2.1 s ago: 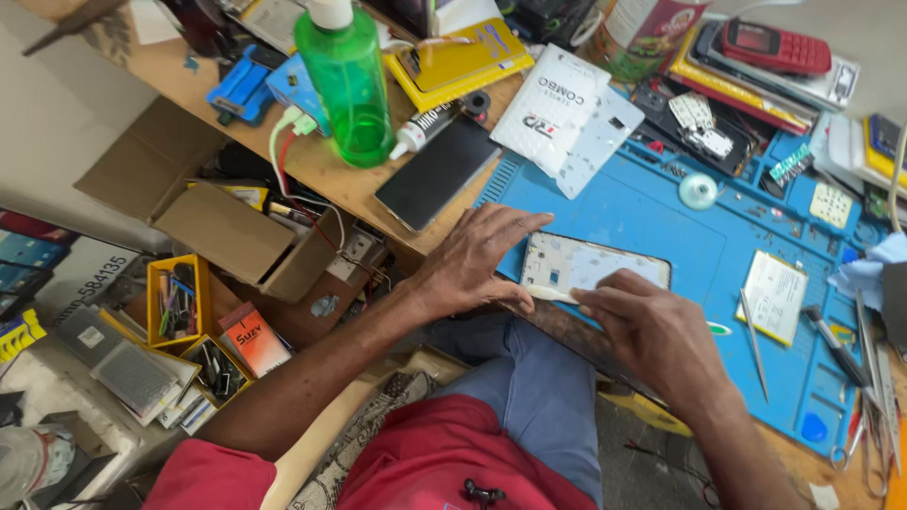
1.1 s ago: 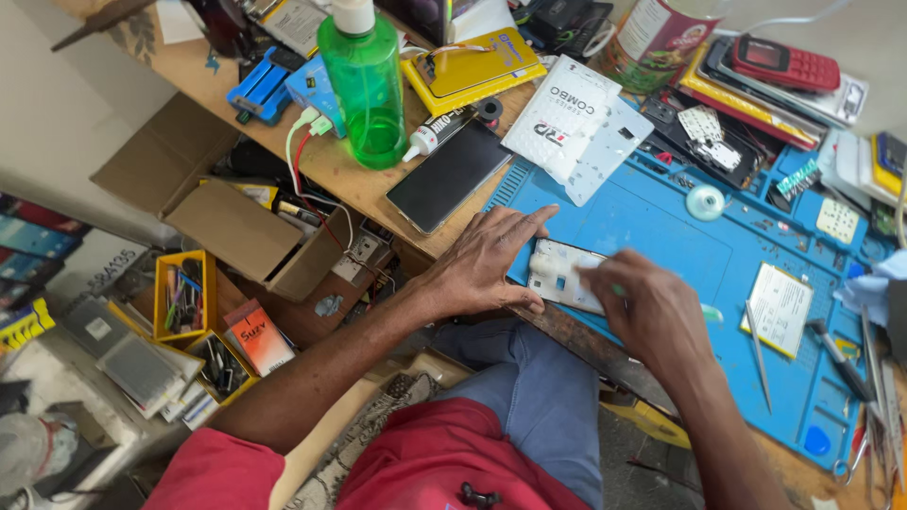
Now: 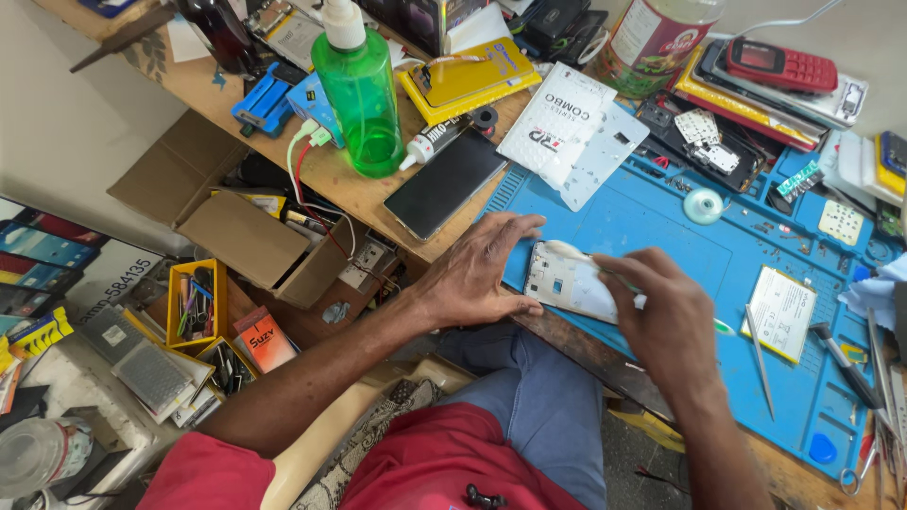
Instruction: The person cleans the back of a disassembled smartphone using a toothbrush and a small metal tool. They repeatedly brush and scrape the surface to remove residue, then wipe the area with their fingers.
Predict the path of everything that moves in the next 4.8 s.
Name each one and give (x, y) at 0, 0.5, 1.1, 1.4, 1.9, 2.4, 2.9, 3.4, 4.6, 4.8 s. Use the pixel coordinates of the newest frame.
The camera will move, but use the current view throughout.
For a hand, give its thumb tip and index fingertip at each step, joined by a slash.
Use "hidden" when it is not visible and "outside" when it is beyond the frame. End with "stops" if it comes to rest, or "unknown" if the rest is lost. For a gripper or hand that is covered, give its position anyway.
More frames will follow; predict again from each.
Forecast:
disassembled smartphone frame: (592, 285) (593, 284) (595, 291) (592, 292) (629, 337) (598, 292) (613, 302) (611, 302) (622, 293) (622, 293)
green and white toothbrush: (639, 295) (656, 263) (679, 281) (761, 311) (755, 304) (786, 309) (770, 318) (818, 313) stops
thin metal scraping tool: (760, 360) (760, 360) (760, 360) (760, 360) (760, 360) (760, 360) (760, 360) (746, 350) (734, 368) (725, 366)
left hand: (539, 316)/(540, 217) (538, 310)/(538, 205) (532, 306)/(539, 211) (528, 307)/(534, 214) (440, 181)/(383, 99) (571, 317)/(594, 238) (581, 333)/(604, 252) (576, 346)/(606, 258) (547, 349)/(543, 292) (546, 357)/(543, 304)
right hand: (604, 278)/(597, 262) (620, 254)/(613, 244) (645, 270)/(633, 247) (718, 305)/(715, 283) (733, 310)/(748, 276) (755, 298)/(762, 271) (767, 381)/(767, 352) (743, 363)/(759, 353) (745, 375)/(726, 337) (731, 383)/(726, 336)

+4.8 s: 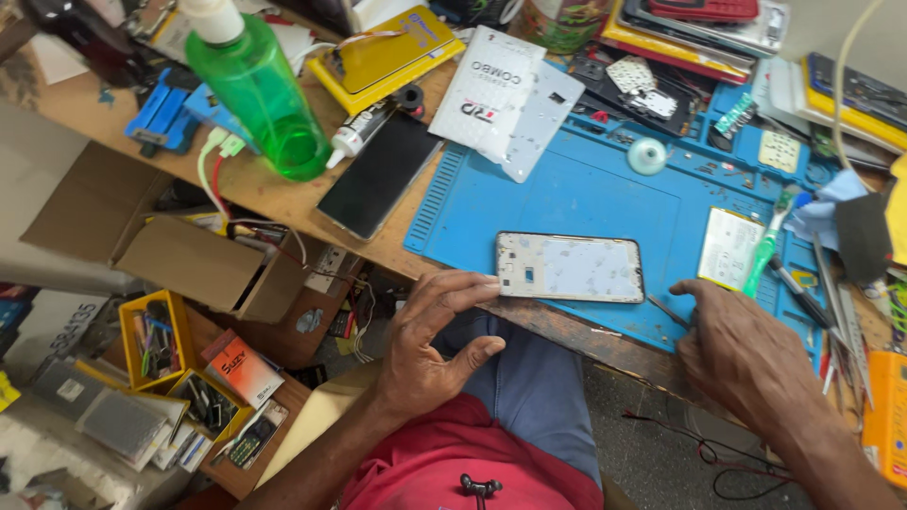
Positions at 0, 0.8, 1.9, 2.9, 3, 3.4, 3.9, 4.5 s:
disassembled smartphone frame: (570, 268) (570, 268) (570, 268) (777, 396) (660, 348) (595, 271) (587, 276) (585, 279)
thin metal scraping tool: (685, 322) (683, 337) (745, 338) (787, 318) (758, 318) (650, 314) (626, 309) (628, 318)
left hand: (505, 346)/(495, 292) (498, 346)/(487, 296) (515, 316)/(511, 229) (568, 465)/(548, 343) (564, 436)/(546, 316) (547, 333)/(539, 247) (543, 337)/(534, 249) (539, 336)/(531, 249)
right hand: (694, 334)/(685, 288) (687, 348)/(675, 305) (703, 314)/(705, 310) (778, 349)/(777, 307) (804, 338)/(783, 309) (657, 331)/(661, 298) (605, 324)/(611, 285) (604, 327)/(613, 288)

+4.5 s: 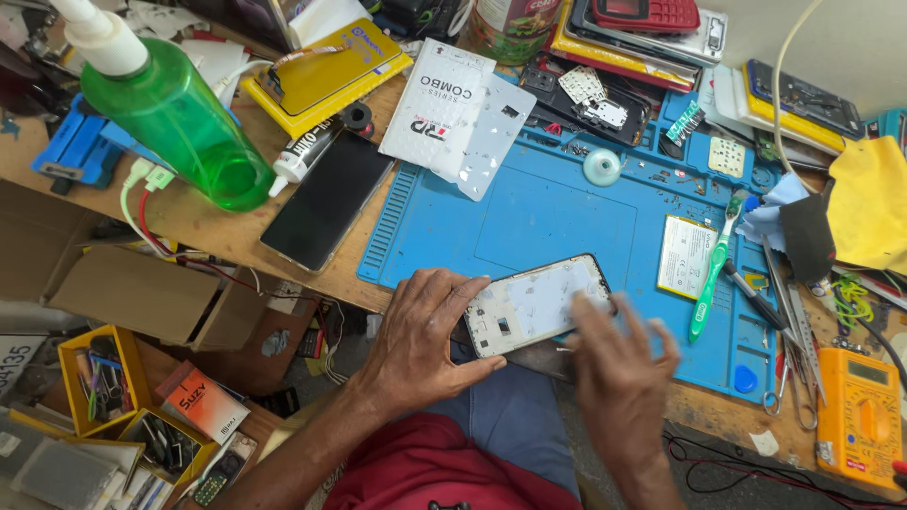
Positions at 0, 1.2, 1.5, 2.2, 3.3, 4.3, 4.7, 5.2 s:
disassembled smartphone frame: (539, 305) (535, 305) (535, 301) (535, 295) (541, 287) stops
thin metal scraping tool: (581, 347) (527, 306) (479, 324) hidden (513, 288) (519, 283) (524, 266) (523, 262)
left hand: (496, 364)/(483, 275) (492, 368)/(464, 252) (483, 359)/(460, 251) (478, 332)/(462, 212) (480, 328)/(461, 225) (483, 337)/(461, 225) stops
right hand: (563, 346)/(569, 307) (510, 361)/(510, 320) (490, 370)/(488, 330) (528, 340)/(523, 302) (495, 287)/(494, 262) (498, 279)/(491, 264) (491, 268)/(485, 258) (491, 263)/(486, 254)

